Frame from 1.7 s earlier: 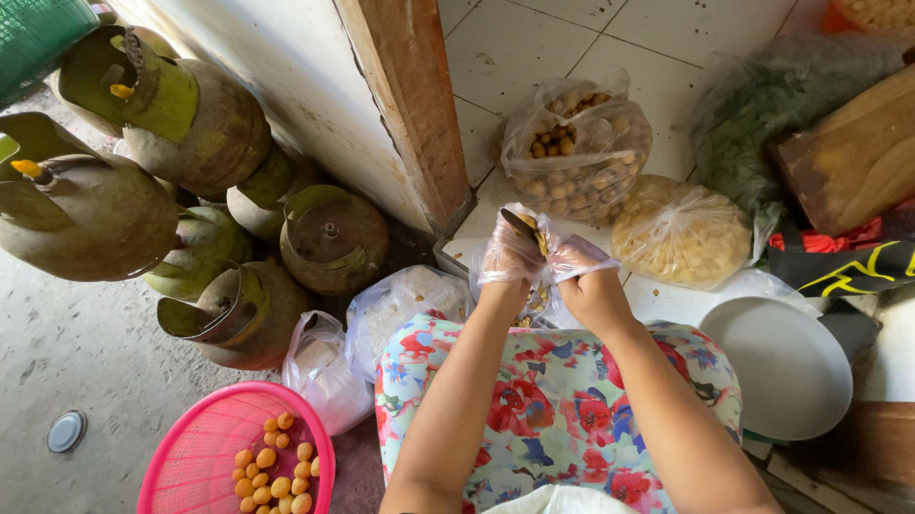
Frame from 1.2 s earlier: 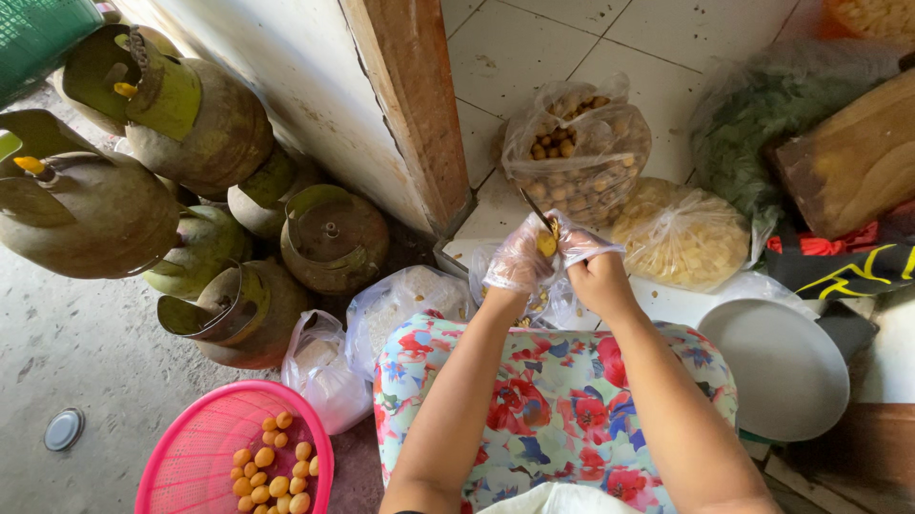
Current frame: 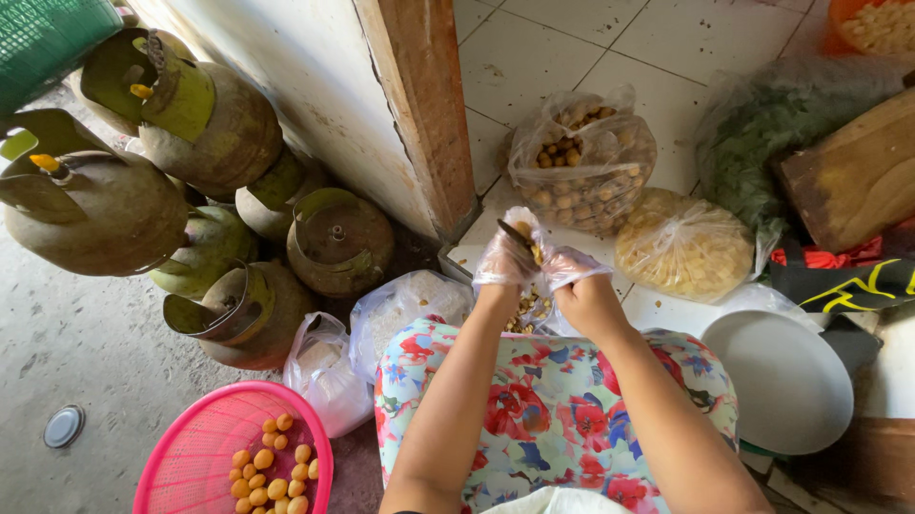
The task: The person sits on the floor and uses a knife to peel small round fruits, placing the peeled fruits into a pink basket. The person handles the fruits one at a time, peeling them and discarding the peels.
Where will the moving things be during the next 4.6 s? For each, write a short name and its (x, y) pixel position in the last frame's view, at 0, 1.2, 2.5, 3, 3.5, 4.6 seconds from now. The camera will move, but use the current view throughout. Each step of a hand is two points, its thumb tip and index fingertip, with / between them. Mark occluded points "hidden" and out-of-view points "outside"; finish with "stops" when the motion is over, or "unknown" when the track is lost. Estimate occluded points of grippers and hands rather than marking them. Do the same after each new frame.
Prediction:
small dark-bladed knife: (520, 238) (531, 224) (530, 231) (521, 235) (525, 233) (537, 228)
small round yellow-brown fruit: (522, 231) (533, 244) (527, 222) (525, 226) (526, 226) (537, 250)
left hand: (515, 220)/(529, 226) (536, 224)/(544, 242) (521, 209)/(534, 218) (510, 212)/(535, 211) (528, 221)/(533, 224) (530, 221)/(539, 220)
right hand: (554, 272)/(546, 261) (556, 253)/(551, 247) (557, 263)/(552, 254) (552, 264)/(542, 243) (556, 266)/(550, 253) (561, 260)/(559, 255)

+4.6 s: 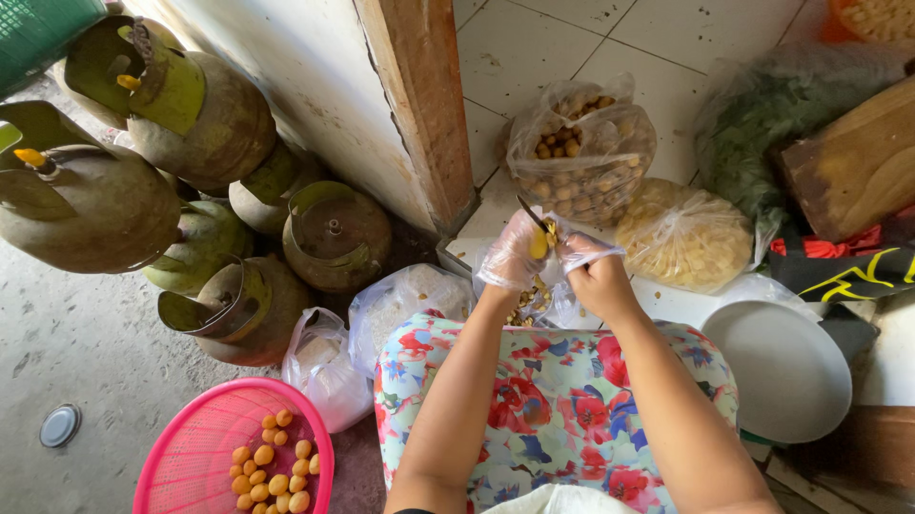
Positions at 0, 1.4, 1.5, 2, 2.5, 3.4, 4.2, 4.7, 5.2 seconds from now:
small dark-bladed knife: (538, 221) (519, 228) (524, 224) (549, 211) (562, 213) (523, 230) (552, 208) (523, 226) (522, 222)
small round yellow-brown fruit: (538, 244) (521, 227) (525, 234) (527, 227) (502, 214) (518, 216) (551, 234) (523, 221) (527, 227)
left hand: (530, 214)/(539, 213) (504, 202)/(528, 209) (506, 204)/(530, 214) (544, 231)/(533, 216) (520, 232)/(510, 197) (518, 206)/(527, 211) (551, 241)/(560, 225) (546, 221)/(543, 219) (534, 210)/(543, 226)
right hand: (562, 254)/(559, 249) (551, 255)/(543, 243) (552, 252)/(547, 244) (565, 244)/(563, 233) (578, 241)/(576, 201) (552, 260)/(541, 239) (569, 239)/(560, 213) (553, 258)/(540, 231) (555, 259)/(538, 226)

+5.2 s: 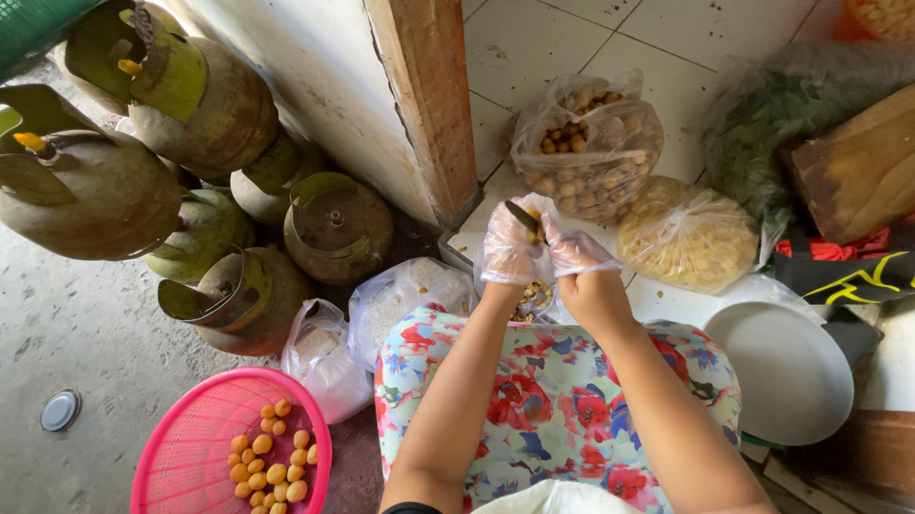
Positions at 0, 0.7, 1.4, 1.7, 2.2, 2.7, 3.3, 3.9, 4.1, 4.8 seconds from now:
small dark-bladed knife: (528, 220) (532, 226) (552, 214) (538, 219) (545, 217) (550, 218) (554, 214) (551, 211) (560, 209) (539, 217)
small round yellow-brown fruit: (532, 224) (532, 224) (543, 211) (535, 209) (541, 211) (545, 211) (551, 225) (555, 227) (555, 223) (540, 215)
left hand: (539, 208)/(548, 223) (539, 208)/(544, 219) (546, 211)/(552, 209) (551, 210)/(553, 214) (532, 219)/(539, 214) (550, 237)/(557, 233) (545, 226)/(551, 220) (543, 225)/(546, 218) (548, 221)/(555, 213) (551, 245)/(538, 202)
right hand: (560, 258)/(543, 224) (563, 261)/(552, 240) (574, 247)/(567, 227) (565, 252)/(558, 238) (572, 248)/(562, 229) (574, 251)/(571, 236) (577, 241)/(569, 215) (576, 241)/(569, 216) (577, 237)/(573, 221) (569, 248)/(557, 219)

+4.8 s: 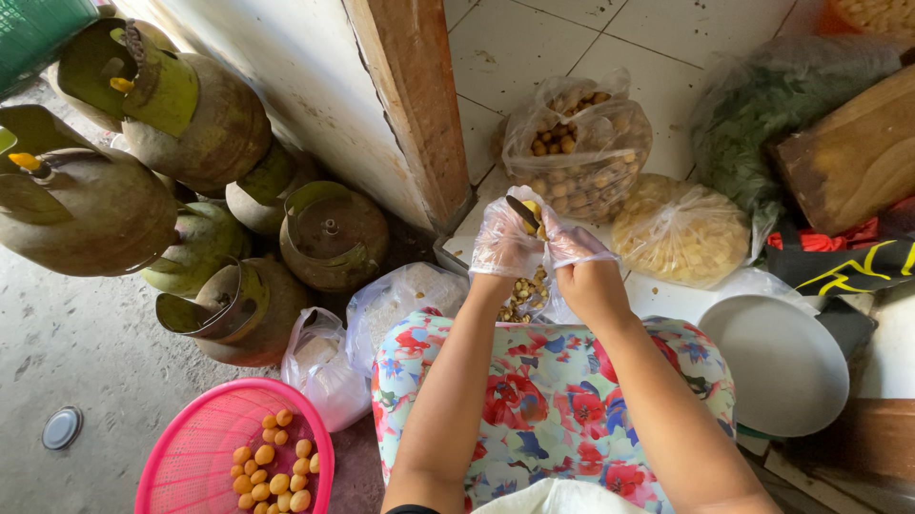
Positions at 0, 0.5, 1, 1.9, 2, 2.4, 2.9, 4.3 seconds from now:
small dark-bladed knife: (528, 217) (555, 204) (541, 213) (543, 212) (545, 208) (522, 220) (534, 212) (541, 214)
small round yellow-brown fruit: (530, 216) (533, 212) (531, 219) (535, 228) (528, 219) (520, 212) (531, 226) (543, 237)
left hand: (542, 245)/(527, 203) (555, 224)/(547, 212) (552, 215)/(550, 214) (530, 215)/(531, 209) (536, 234)/(530, 221) (526, 201)/(530, 207) (523, 209)/(529, 210) (549, 248)/(551, 225)
right hand: (558, 247)/(544, 218) (571, 238)/(570, 240) (559, 242)/(563, 250) (565, 241)/(554, 214) (566, 243)/(557, 214) (553, 250)/(541, 231) (555, 241)/(553, 229) (563, 244)/(555, 229)

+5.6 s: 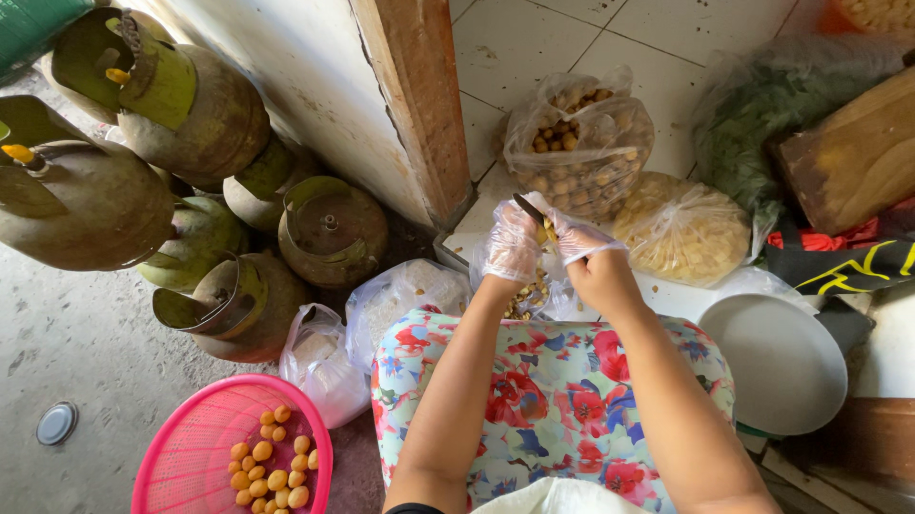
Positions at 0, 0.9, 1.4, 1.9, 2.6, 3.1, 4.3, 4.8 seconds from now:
small dark-bladed knife: (535, 214) (541, 212) (527, 220) (524, 224) (537, 219) (519, 233) (556, 199) (537, 213)
small round yellow-brown fruit: (539, 230) (534, 209) (524, 213) (524, 227) (537, 228) (521, 224) (546, 228) (533, 212)
left hand: (534, 228)/(540, 206) (525, 214)/(545, 207) (522, 205)/(528, 205) (538, 240)/(543, 229) (554, 239)/(553, 232) (519, 235)/(525, 224) (541, 238)/(544, 223) (538, 229)/(540, 209)
right hand: (565, 243)/(553, 214) (563, 245)/(553, 233) (556, 254)/(550, 239) (552, 254)/(542, 227) (557, 254)/(550, 234) (552, 268)/(541, 242) (570, 235)/(564, 214) (559, 244)/(555, 227)

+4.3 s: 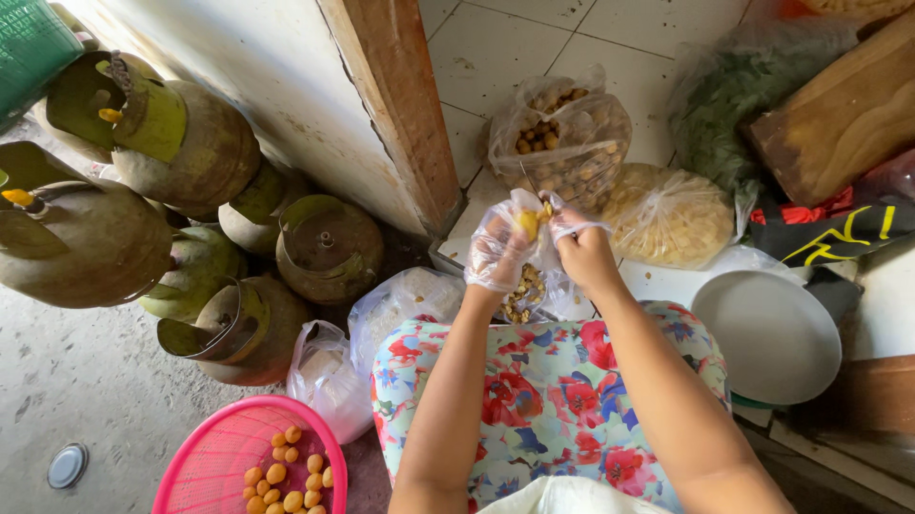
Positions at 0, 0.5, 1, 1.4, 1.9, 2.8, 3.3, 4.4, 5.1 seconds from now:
small dark-bladed knife: (536, 194) (517, 209) (536, 201) (514, 212) (514, 212) (538, 196) (515, 213) (521, 208) (537, 193)
small round yellow-brown fruit: (528, 223) (513, 208) (537, 223) (511, 208) (510, 211) (527, 213) (512, 208) (515, 215) (524, 213)
left hand: (523, 232)/(526, 218) (519, 224)/(520, 205) (537, 240)/(534, 214) (514, 223)/(512, 203) (515, 227)/(509, 206) (527, 228)/(523, 209) (522, 214)/(522, 213) (520, 227)/(525, 212) (518, 225)/(525, 203)
right hand: (553, 228)/(545, 208) (541, 237)/(535, 220) (551, 227)/(542, 219) (542, 244)/(536, 226) (540, 242)/(535, 224) (555, 222)/(548, 215) (544, 243)/(535, 222) (546, 239)/(542, 223) (555, 225)/(551, 213)

